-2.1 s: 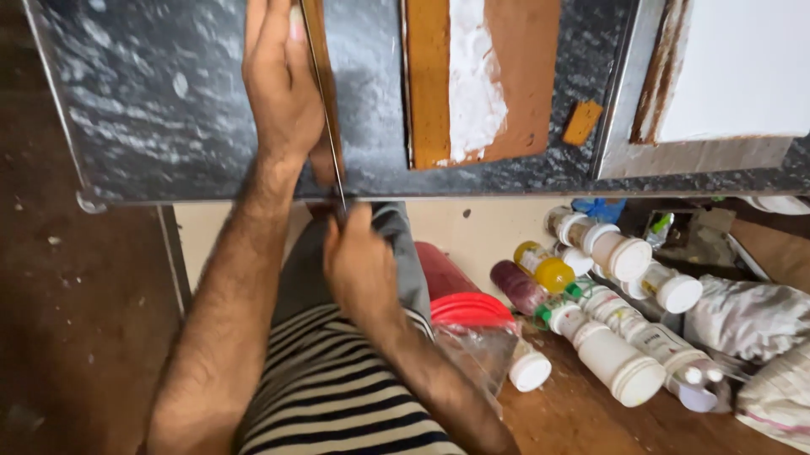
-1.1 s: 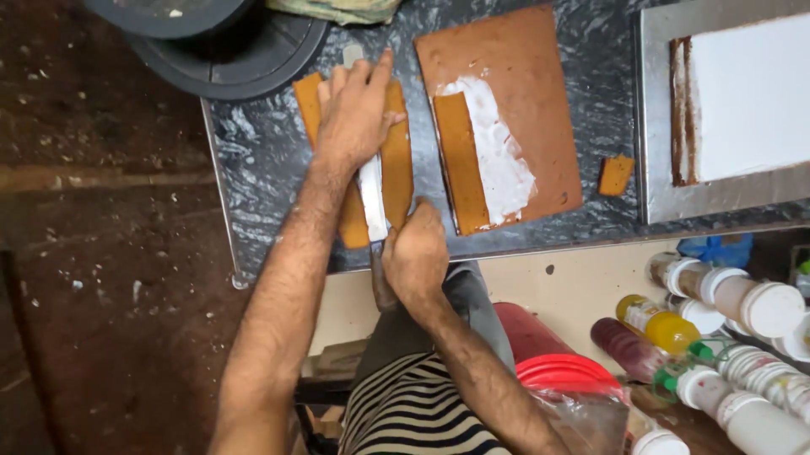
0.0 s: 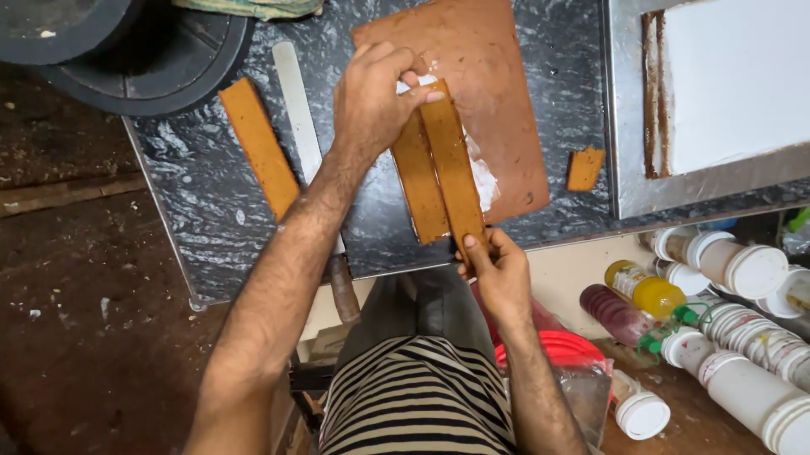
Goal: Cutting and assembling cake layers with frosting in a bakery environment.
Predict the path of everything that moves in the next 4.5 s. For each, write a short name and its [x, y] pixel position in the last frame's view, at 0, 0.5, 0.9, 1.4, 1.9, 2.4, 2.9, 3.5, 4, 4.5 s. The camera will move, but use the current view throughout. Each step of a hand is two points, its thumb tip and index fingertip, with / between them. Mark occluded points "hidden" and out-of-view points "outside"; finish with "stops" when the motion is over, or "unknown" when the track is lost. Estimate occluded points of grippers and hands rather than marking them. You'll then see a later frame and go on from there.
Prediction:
thin orange cake strip: [453, 167] [455, 158] [453, 155] [448, 147] [448, 141] [444, 148] stops
small squarish cake piece: hidden hidden hidden [524, 213] [521, 185] [497, 114] [391, 66] [402, 65] stops
left hand: [436, 96]/[419, 71] [486, 211]/[462, 124] [478, 224]/[457, 134] [490, 245]/[466, 164] [502, 249]/[454, 157] [489, 188]/[419, 105] [482, 163]/[404, 100] [412, 84]/[387, 57] [428, 141]/[401, 54] [404, 86]/[397, 53]
right hand: [470, 237]/[465, 243] [469, 234]/[464, 241] [465, 231]/[464, 230] [527, 216]/[528, 206] [524, 189]/[527, 162] [509, 107]/[509, 82] [396, 57]/[395, 41] [468, 65]/[469, 50] [485, 120]/[484, 105] [512, 110]/[512, 97]

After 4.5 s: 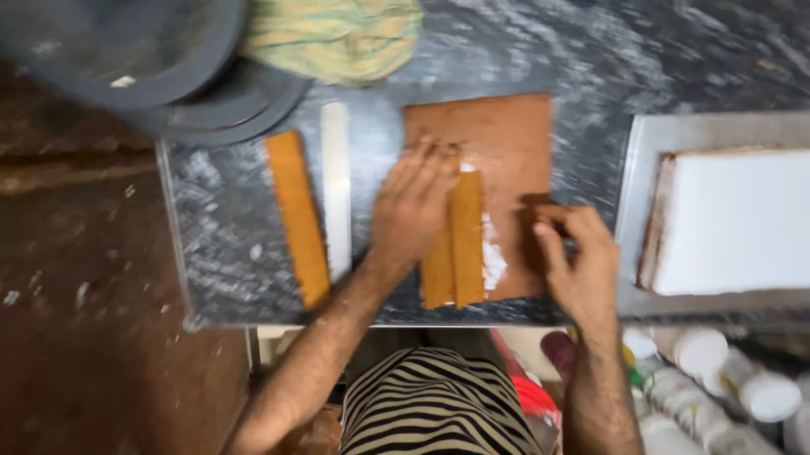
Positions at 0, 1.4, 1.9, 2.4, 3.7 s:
thick orange cake strip: [297, 219] [322, 153] [291, 221] stops
blue-handled icing spatula: hidden outside outside hidden [704, 225]
left hand: [445, 182]/[446, 154] [284, 156]/[295, 146] unknown
right hand: [538, 226]/[540, 214] outside outside unknown

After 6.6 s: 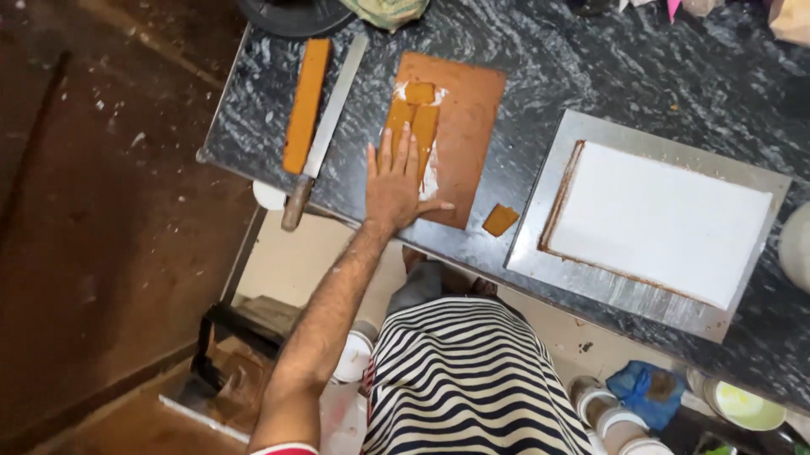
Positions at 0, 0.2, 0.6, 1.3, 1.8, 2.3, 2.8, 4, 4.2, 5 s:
thin orange cake strip: [421, 139] [421, 139] [421, 139] [403, 138] hidden hidden hidden hidden [491, 146] [465, 156]
large brown cake sheet: [444, 136] [444, 136] [440, 143] [448, 123] [414, 164] [402, 164] [392, 164] [577, 191] [476, 161] [445, 138]
small squarish cake piece: [420, 92] [420, 92] [420, 92] [408, 72] hidden hidden hidden hidden [401, 124] [402, 153]
left hand: [450, 206]/[409, 135] [449, 198]/[410, 123] [398, 143]/[375, 122] [361, 112]/[376, 114] [329, 145]/[362, 146] [347, 139]/[353, 127] [346, 142]/[351, 131] [447, 163]/[453, 149] [368, 138]/[375, 111] [378, 134]/[369, 111]

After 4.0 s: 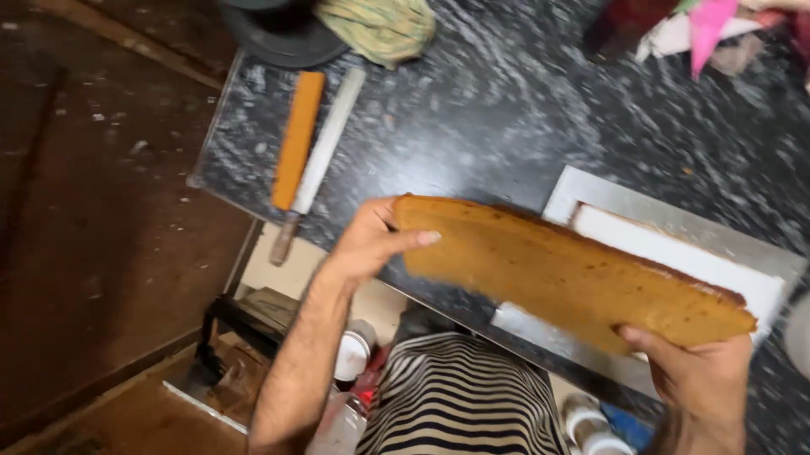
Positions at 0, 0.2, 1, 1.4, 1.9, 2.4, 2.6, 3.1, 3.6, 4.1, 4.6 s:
thin orange cake strip: hidden [481, 218] [460, 204] stops
large brown cake sheet: [570, 272] [465, 230] [440, 183] stops
blue-handled icing spatula: hidden hidden hidden hidden hidden outside outside outside [475, 229] [374, 211] [380, 204]
left hand: [432, 238]/[440, 221] [353, 201]/[359, 176] [371, 177]/[362, 152] [374, 172]/[367, 148] [375, 180]/[367, 158] [352, 173]/[346, 159] [350, 172]/[343, 156] [362, 175]/[359, 157] [318, 178]/[316, 161] [243, 169]/[238, 148] [253, 170]/[240, 135]
right hand: [631, 328]/[650, 296] [532, 263]/[537, 230] [397, 261]/[401, 220] [355, 229]/[377, 189] [557, 389]/[576, 347] outside outside outside [437, 308]/[459, 275] [341, 268]/[356, 231] [337, 254]/[355, 231]

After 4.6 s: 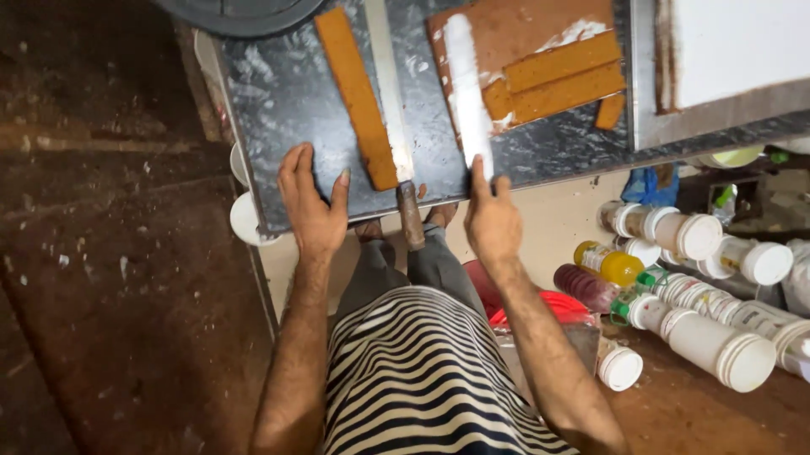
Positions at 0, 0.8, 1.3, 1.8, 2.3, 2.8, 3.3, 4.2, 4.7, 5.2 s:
long knife with wooden handle: [394, 114] [394, 114] [394, 114] [394, 114] [394, 114] [394, 114] [394, 114] [394, 114] [398, 138] [382, 146]
thick orange cake strip: [356, 99] [356, 99] [356, 99] [356, 99] [356, 99] [356, 99] [356, 99] [356, 99] [347, 102] [358, 120]
small orange cake offcut: [609, 111] [609, 111] [609, 111] [609, 111] [581, 151] [480, 129] [469, 118] stops
blue-handled icing spatula: [473, 126] [478, 130] [439, 164] [405, 105] stops
left hand: [344, 175]/[308, 146] [348, 178]/[309, 147] [351, 173]/[313, 142] [343, 170]/[311, 144] [442, 163]/[427, 143] [444, 175]/[439, 147] [504, 170]/[474, 113] [452, 161]/[445, 108] [369, 144]/[315, 112] [366, 127]/[346, 92]
right hand: [479, 196]/[483, 162] [479, 196]/[482, 156] [462, 224]/[457, 188] [551, 144]/[553, 137] [571, 158]/[593, 151] [488, 136]/[495, 134] [516, 114]/[532, 94] [507, 177]/[503, 167] [411, 224]/[418, 172] [407, 243]/[415, 219]

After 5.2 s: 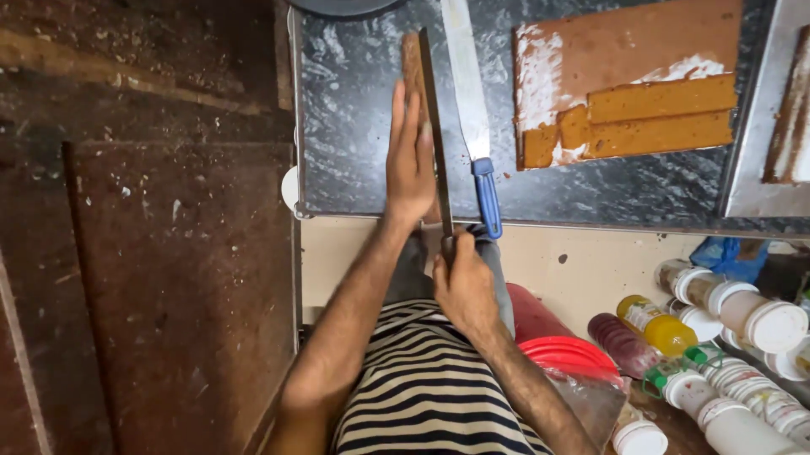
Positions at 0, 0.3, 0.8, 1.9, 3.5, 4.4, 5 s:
long knife with wooden handle: [438, 152] [444, 148] [435, 153] [437, 178] [456, 132] hidden hidden
thick orange cake strip: [419, 120] [423, 124] [423, 127] [423, 136] [426, 103] hidden hidden
blue-handled icing spatula: [473, 116] [473, 116] [473, 116] [473, 116] [472, 112] outside outside
thin brown cake crust sliver: hidden hidden hidden [432, 131] [463, 135] hidden hidden
left hand: [425, 129]/[413, 90] [419, 104]/[418, 66] [420, 98]/[417, 60] [415, 103]/[414, 69] [423, 87]/[413, 28] unknown
right hand: [440, 255]/[454, 233] [444, 252]/[461, 227] [437, 247]/[454, 223] [439, 251]/[449, 236] [485, 212]/[513, 165] outside outside

